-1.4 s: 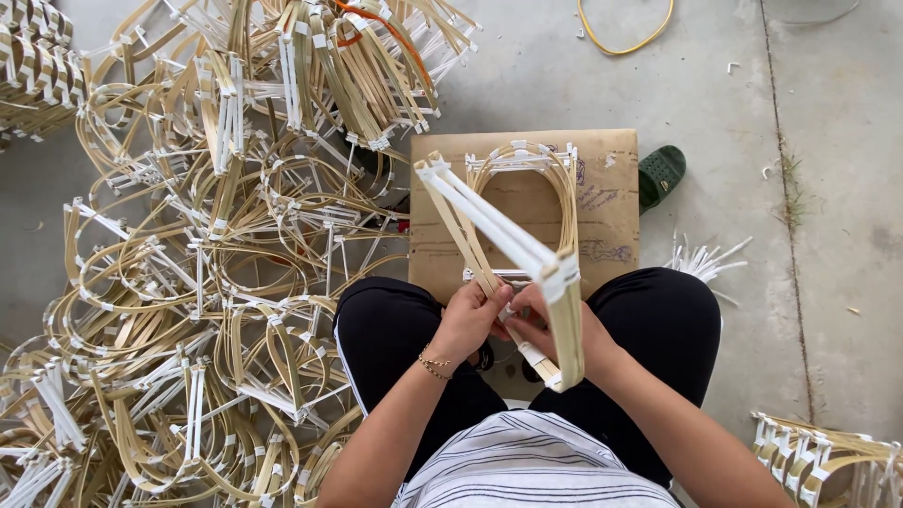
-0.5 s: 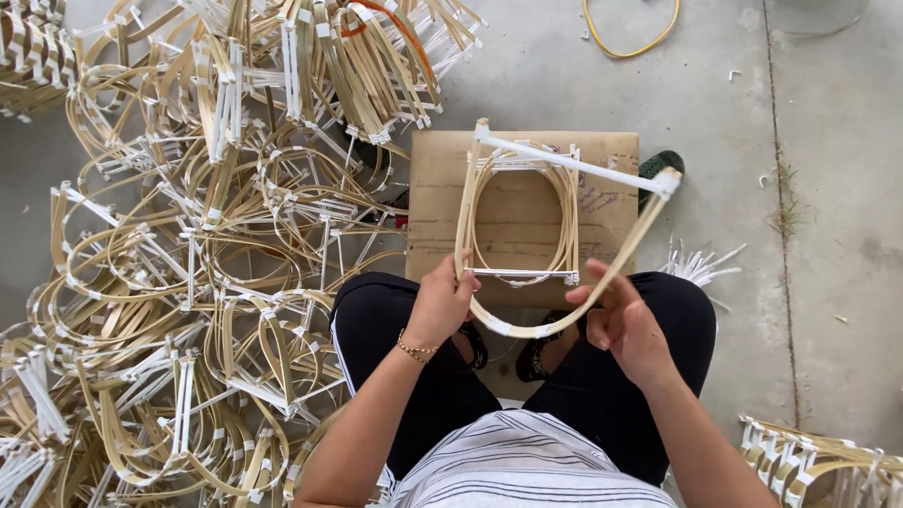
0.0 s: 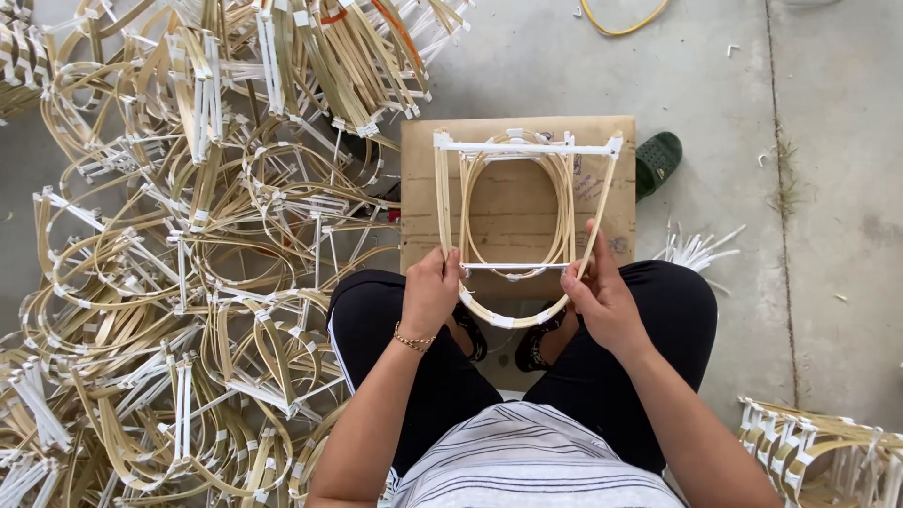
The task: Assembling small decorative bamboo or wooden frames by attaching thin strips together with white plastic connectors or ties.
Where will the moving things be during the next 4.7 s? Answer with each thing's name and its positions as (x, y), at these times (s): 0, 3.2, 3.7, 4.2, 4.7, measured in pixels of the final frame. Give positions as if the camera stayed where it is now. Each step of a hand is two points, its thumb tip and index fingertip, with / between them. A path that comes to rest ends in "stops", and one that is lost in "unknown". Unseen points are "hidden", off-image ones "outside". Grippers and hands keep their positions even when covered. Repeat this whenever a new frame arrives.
U-shaped bamboo frame with white crossbar: (525, 223) (572, 220) stops
U-shaped bamboo frame with white crossbar: hidden outside outside (248, 382) (506, 322)
left hand: (457, 250)/(458, 264) outside (300, 435)/(297, 436) (277, 399)/(286, 402) (410, 364)/(441, 384)
right hand: (568, 282)/(593, 224) (614, 297)/(598, 262) (549, 348)/(528, 310) (614, 379)/(594, 340) (623, 308)/(578, 288)

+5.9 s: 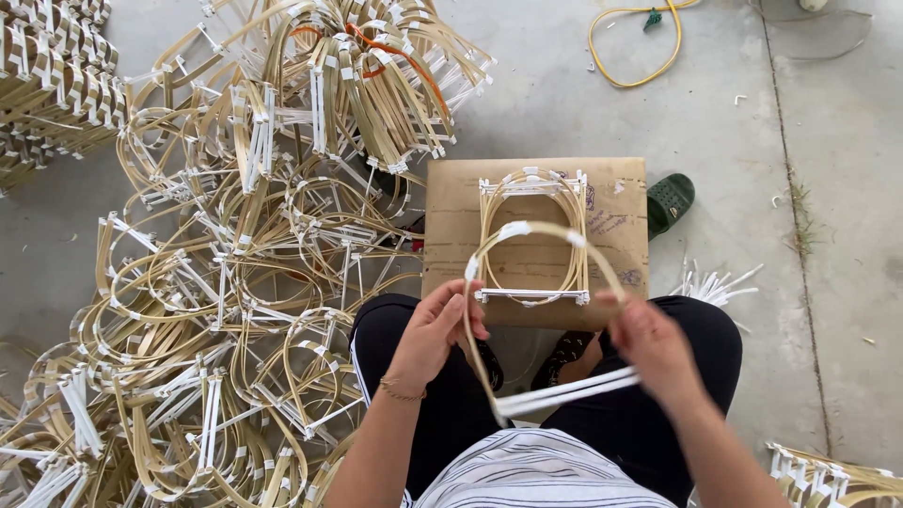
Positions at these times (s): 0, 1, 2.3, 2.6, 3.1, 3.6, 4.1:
U-shaped bamboo frame with white crossbar: (547, 322) (531, 400) (569, 280) (569, 274) (575, 314) (498, 401) (499, 401)
left hand: (463, 298)/(481, 289) (520, 335)/(527, 320) (582, 391)/(558, 375) (585, 390)/(562, 371) (560, 410)/(541, 381) (483, 336)/(478, 330) (480, 328)/(479, 329)
right hand: (629, 306)/(599, 303) (575, 345)/(541, 362) (614, 378)/(609, 328) (615, 369)/(613, 327) (598, 391)/(600, 346) (513, 352)/(523, 348) (523, 346)/(527, 345)

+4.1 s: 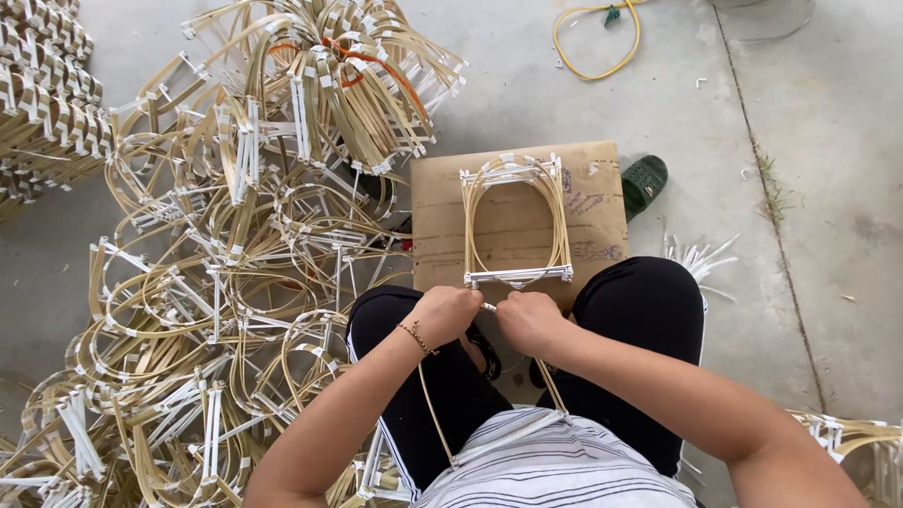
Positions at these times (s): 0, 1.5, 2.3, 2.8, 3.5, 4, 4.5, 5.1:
U-shaped bamboo frame with white crossbar: (491, 378) (517, 234) (486, 271) (462, 276) (474, 269) (505, 341) (500, 344) (494, 312)
left hand: (467, 310)/(466, 311) (513, 320)/(498, 298) (460, 285)/(463, 289) (480, 328)/(469, 330) (487, 340)/(484, 338) (471, 305)/(438, 264) (463, 292)/(477, 266) (460, 292)/(453, 275)
right hand: (510, 324)/(515, 323) (513, 300)/(501, 276) (482, 348)/(479, 350) (498, 352)/(487, 346) (508, 350)/(488, 347) (566, 333)/(543, 355) (556, 351)/(561, 362) (552, 375)/(549, 360)

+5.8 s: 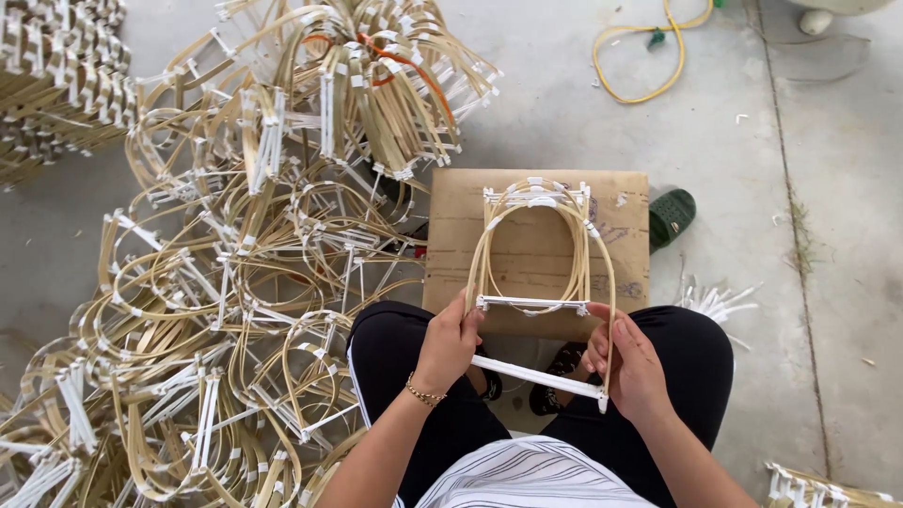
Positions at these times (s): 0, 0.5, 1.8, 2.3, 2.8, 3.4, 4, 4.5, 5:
U-shaped bamboo frame with white crossbar: (540, 294) (533, 244) (527, 226) (529, 235) (531, 234) (533, 217) (533, 217) hidden hidden
U-shaped bamboo frame with white crossbar: hidden hidden hidden hidden hidden hidden (278, 308) (527, 228) (533, 231)
left hand: (476, 312)/(475, 282) (478, 256)/(470, 234) (478, 238)/(466, 205) (485, 246)/(471, 215) (485, 246)/(469, 214) (450, 234)/(418, 210) (242, 370)/(246, 367) (472, 249)/(463, 220) (483, 250)/(473, 224)
right hand: (619, 319)/(588, 308) (587, 260)/(595, 232) (565, 256)/(588, 221) (567, 262)/(590, 228) (564, 264)/(588, 229) (610, 255)/(633, 227) (560, 277)/(562, 237) (573, 244)/(592, 216) (578, 244)/(595, 216)

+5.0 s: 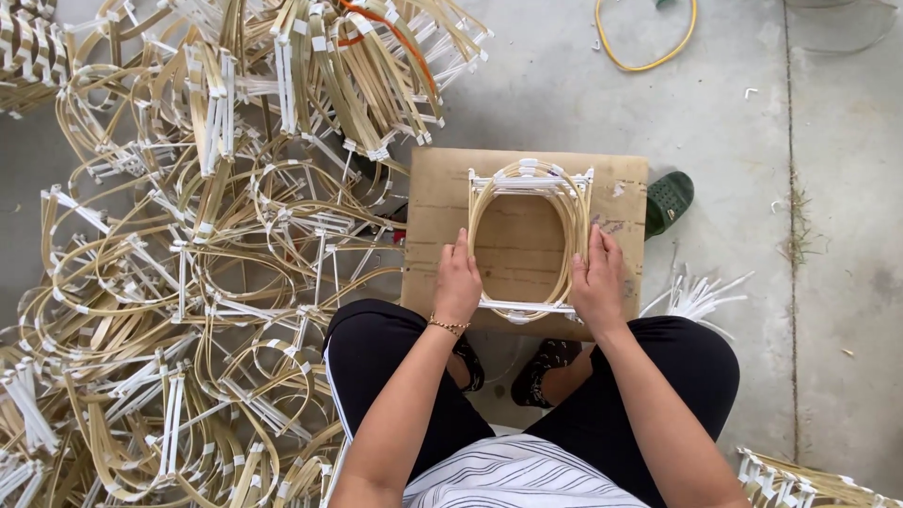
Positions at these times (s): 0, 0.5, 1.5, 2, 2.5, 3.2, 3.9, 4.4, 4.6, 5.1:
U-shaped bamboo frame with white crossbar: hidden hidden (539, 253) (544, 227) (545, 216) (555, 218) (555, 218) (555, 218) (555, 218) hidden
U-shaped bamboo frame with white crossbar: hidden hidden hidden hidden hidden hidden (310, 326) (297, 239) (509, 236) (549, 225)
left hand: (472, 259)/(462, 228) (298, 318)/(286, 317) (506, 285)/(460, 245) (483, 246)/(466, 211) (482, 236)/(468, 201) (328, 337)/(312, 339) (347, 314)/(347, 304) (191, 273)/(203, 248) (439, 258)/(421, 224) (479, 282)/(461, 237)
right hand: (577, 258)/(597, 227) (621, 270)/(631, 234) (620, 273)/(592, 262) (591, 260)/(620, 225) (585, 257)/(616, 223) (602, 300)/(605, 269) (607, 317)/(601, 297) (538, 326)/(540, 265) (593, 283)/(557, 276) (601, 272)/(618, 234)

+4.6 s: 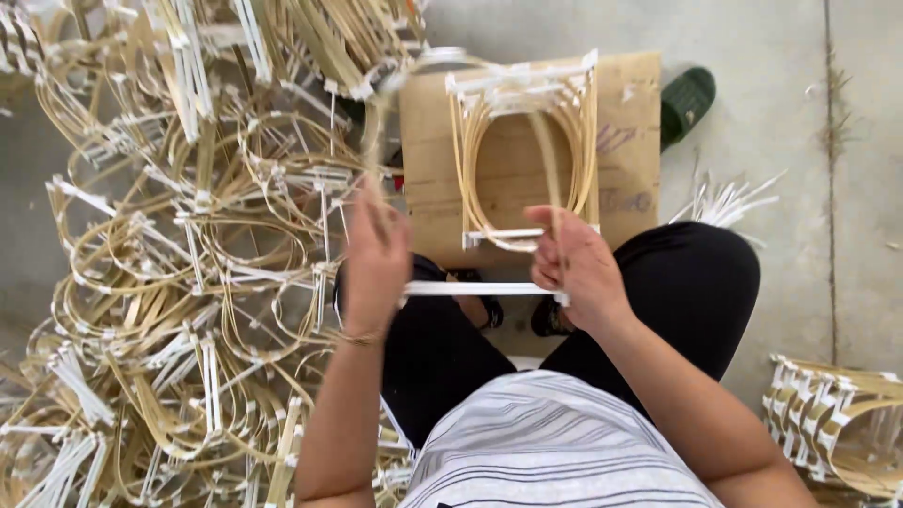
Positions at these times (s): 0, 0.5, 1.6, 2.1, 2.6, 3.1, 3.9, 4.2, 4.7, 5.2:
U-shaped bamboo frame with white crossbar: (466, 181) (515, 163) stops
U-shaped bamboo frame with white crossbar: hidden hidden hidden hidden (234, 342) (448, 219) (557, 236) (551, 235) (554, 245) (512, 216)
left hand: (403, 217)/(378, 183) (455, 235)/(430, 190) (313, 255)/(305, 256) (373, 282)/(373, 305) (215, 350)/(246, 358) (327, 271)/(358, 294) (519, 333)/(532, 325) (508, 326)/(536, 295) (495, 309)/(493, 289) (459, 202)/(431, 164)
right hand: (570, 219)/(533, 217) (581, 206)/(600, 161) (646, 196)/(658, 158) (643, 203)/(651, 171) (576, 230)/(563, 209) (529, 234)/(526, 188) (586, 226)/(580, 196) (587, 229)/(577, 200) (611, 232)/(603, 196) (586, 244)/(591, 201)

